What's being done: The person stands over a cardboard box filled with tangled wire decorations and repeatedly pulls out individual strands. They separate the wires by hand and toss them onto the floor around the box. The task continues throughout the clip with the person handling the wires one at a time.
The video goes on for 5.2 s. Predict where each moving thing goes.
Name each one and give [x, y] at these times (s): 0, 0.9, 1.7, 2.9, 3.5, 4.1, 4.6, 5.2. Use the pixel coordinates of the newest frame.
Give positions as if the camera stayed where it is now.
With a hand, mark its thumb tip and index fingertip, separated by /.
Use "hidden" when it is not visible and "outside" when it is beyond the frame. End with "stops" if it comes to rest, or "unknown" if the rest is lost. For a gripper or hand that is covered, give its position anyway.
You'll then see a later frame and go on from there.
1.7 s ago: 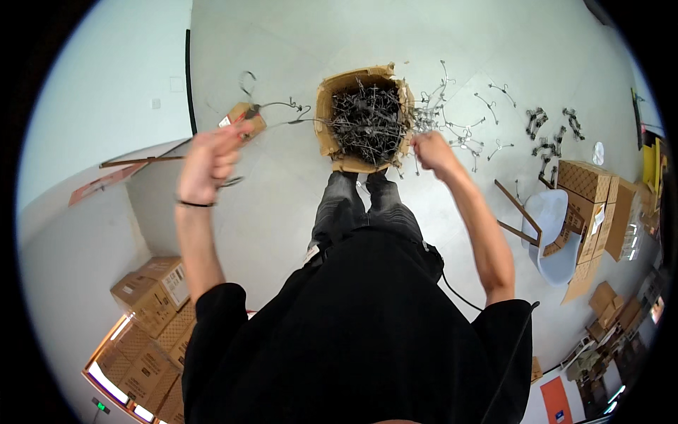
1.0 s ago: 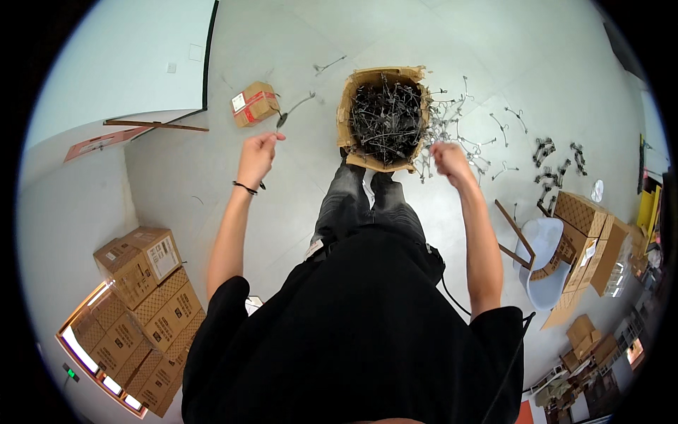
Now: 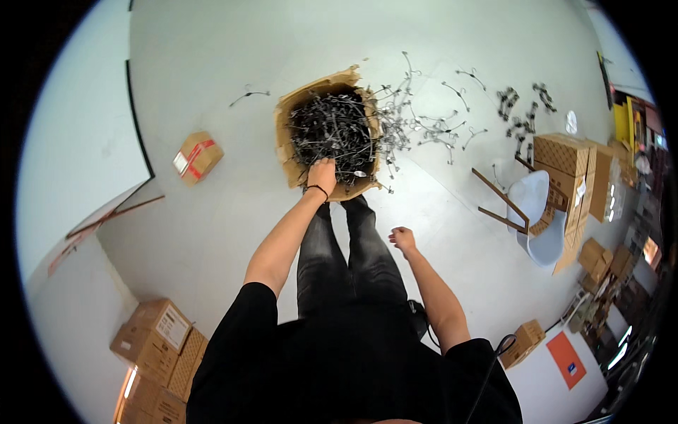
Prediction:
left hand: [334, 170]/[335, 163] [339, 169]/[335, 167] [323, 177]/[332, 165] [346, 191]/[349, 186] [337, 180]/[339, 177] [341, 184]/[342, 180] [341, 182]/[348, 176] [360, 157]/[360, 156]
right hand: [395, 229]/[392, 231] [374, 150]/[380, 150] [360, 144]/[358, 132] [360, 163]/[364, 157] [349, 144]/[350, 145] [359, 156]/[361, 159] [379, 157]/[377, 157] [388, 167]/[386, 166]

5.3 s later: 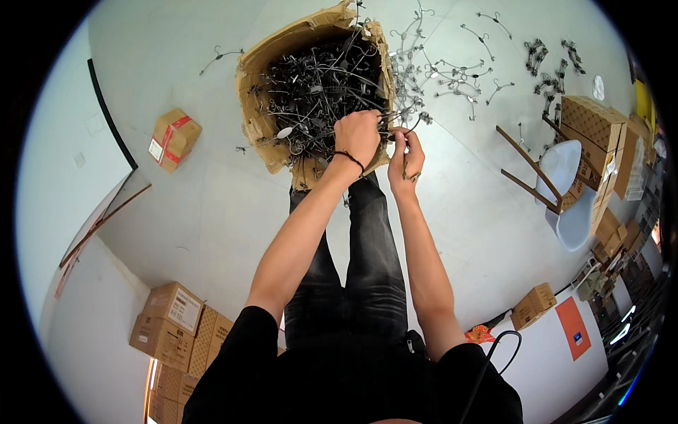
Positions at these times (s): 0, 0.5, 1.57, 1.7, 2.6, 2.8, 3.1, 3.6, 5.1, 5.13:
tangled bunch of black wire hangers: [322, 95] [335, 95] [339, 98] [339, 98] [339, 98] [339, 98] [339, 98] [331, 90] [327, 101] [327, 101]
black wire clip hanger: [406, 148] [441, 153] hidden hidden hidden hidden hidden hidden hidden hidden
black wire clip hanger: hidden hidden [383, 178] [415, 151] [454, 126] hidden hidden hidden hidden hidden
black wire clip hanger: hidden hidden hidden hidden [376, 124] [365, 134] [355, 106] [413, 140] hidden hidden
left hand: [375, 121]/[375, 120] [367, 150]/[372, 143] [390, 221]/[392, 211] [365, 180]/[369, 171] [376, 140]/[387, 136] [371, 176]/[383, 167] [322, 180]/[334, 166] [336, 116]/[334, 90] [300, 158]/[305, 153] [296, 160]/[301, 155]
right hand: [404, 136]/[399, 134] [445, 149]/[433, 147] [389, 173]/[381, 179] [413, 152]/[404, 157] [439, 117]/[437, 124] [371, 125]/[367, 147] [354, 114]/[355, 122] [421, 114]/[413, 127] [354, 110]/[359, 114] [353, 110]/[357, 115]

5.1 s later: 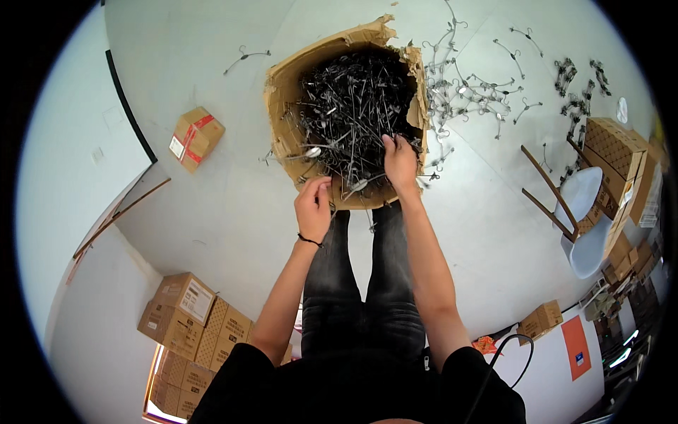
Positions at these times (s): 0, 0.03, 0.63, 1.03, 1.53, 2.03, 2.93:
torn open cardboard box: [346, 117] [346, 117] [346, 117] [342, 118] [346, 119] [310, 127] [226, 94]
tangled bunch of black wire hangers: [354, 114] [354, 114] [354, 114] [354, 114] [356, 113] [325, 122] [238, 134]
black wire clip hanger: hidden hidden [386, 112] [493, 130] hidden hidden hidden
left hand: [326, 184]/[331, 178] [322, 186]/[327, 181] [298, 171]/[287, 169] [300, 164]/[299, 166] [302, 162]/[300, 167] [267, 174]/[263, 182] [153, 114]/[162, 118]
right hand: [382, 135]/[387, 138] [381, 135]/[385, 139] [386, 129]/[381, 137] [507, 128]/[494, 131] [411, 152]/[413, 153] [371, 166]/[375, 162] [275, 200]/[278, 204]

